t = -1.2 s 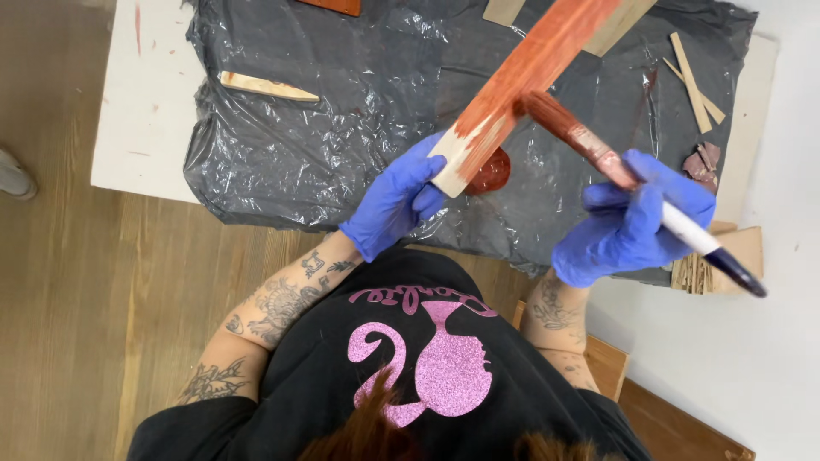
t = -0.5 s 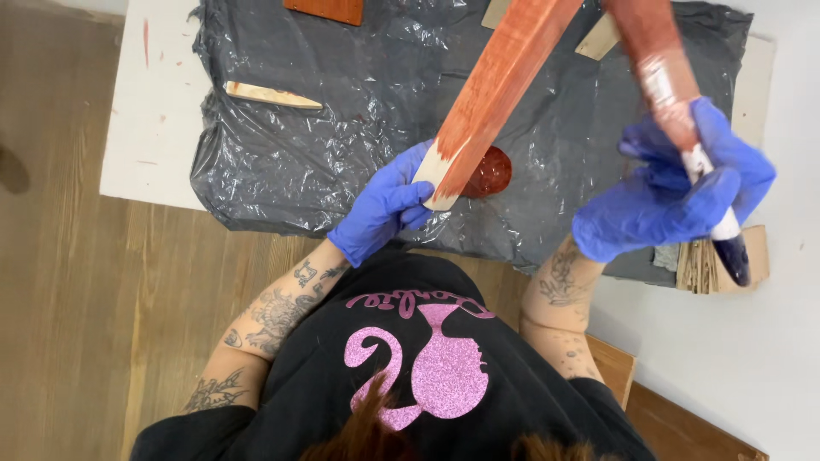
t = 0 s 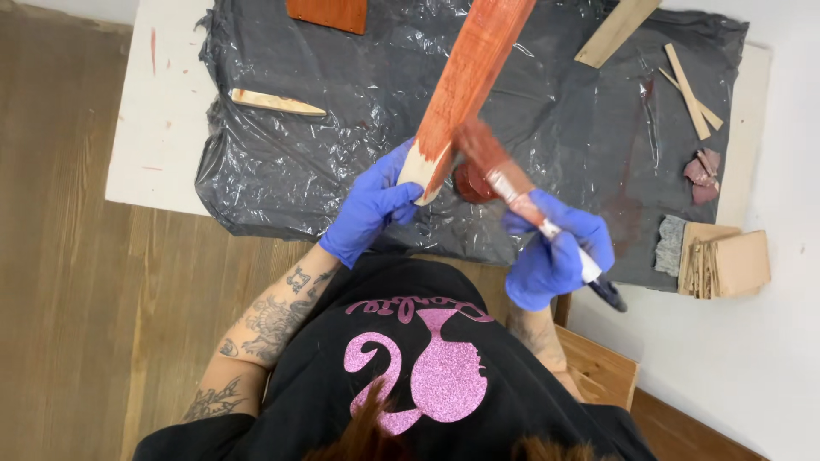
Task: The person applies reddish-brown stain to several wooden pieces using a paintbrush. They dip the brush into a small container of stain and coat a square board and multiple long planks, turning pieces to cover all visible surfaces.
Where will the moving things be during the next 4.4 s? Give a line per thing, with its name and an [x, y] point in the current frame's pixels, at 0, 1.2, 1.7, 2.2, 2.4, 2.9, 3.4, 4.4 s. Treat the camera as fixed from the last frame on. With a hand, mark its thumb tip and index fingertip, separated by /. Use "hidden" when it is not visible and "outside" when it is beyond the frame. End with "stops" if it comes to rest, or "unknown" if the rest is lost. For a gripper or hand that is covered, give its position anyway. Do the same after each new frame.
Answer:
long wooden plank, stained reddish-brown: [468, 79] [447, 73] [407, 61] [447, 75] [463, 78] [474, 74] [462, 67] [415, 44]
paintbrush with white and dark blue handle: [532, 211] [500, 217] [526, 236] [645, 169] [672, 142] [640, 166] [541, 193] [524, 244]
left hand: [421, 188]/[428, 138] [423, 166]/[427, 114] [388, 136]/[394, 85] [387, 190]/[412, 152] [394, 199]/[416, 161] [407, 192]/[413, 150] [424, 188]/[434, 146] [389, 133]/[386, 115]
right hand: [566, 232]/[547, 209] [527, 245]/[521, 222] [554, 259]/[541, 231] [681, 221]/[674, 192] [710, 198]/[694, 130] [689, 213]/[669, 145] [577, 234]/[563, 186] [552, 277]/[538, 252]

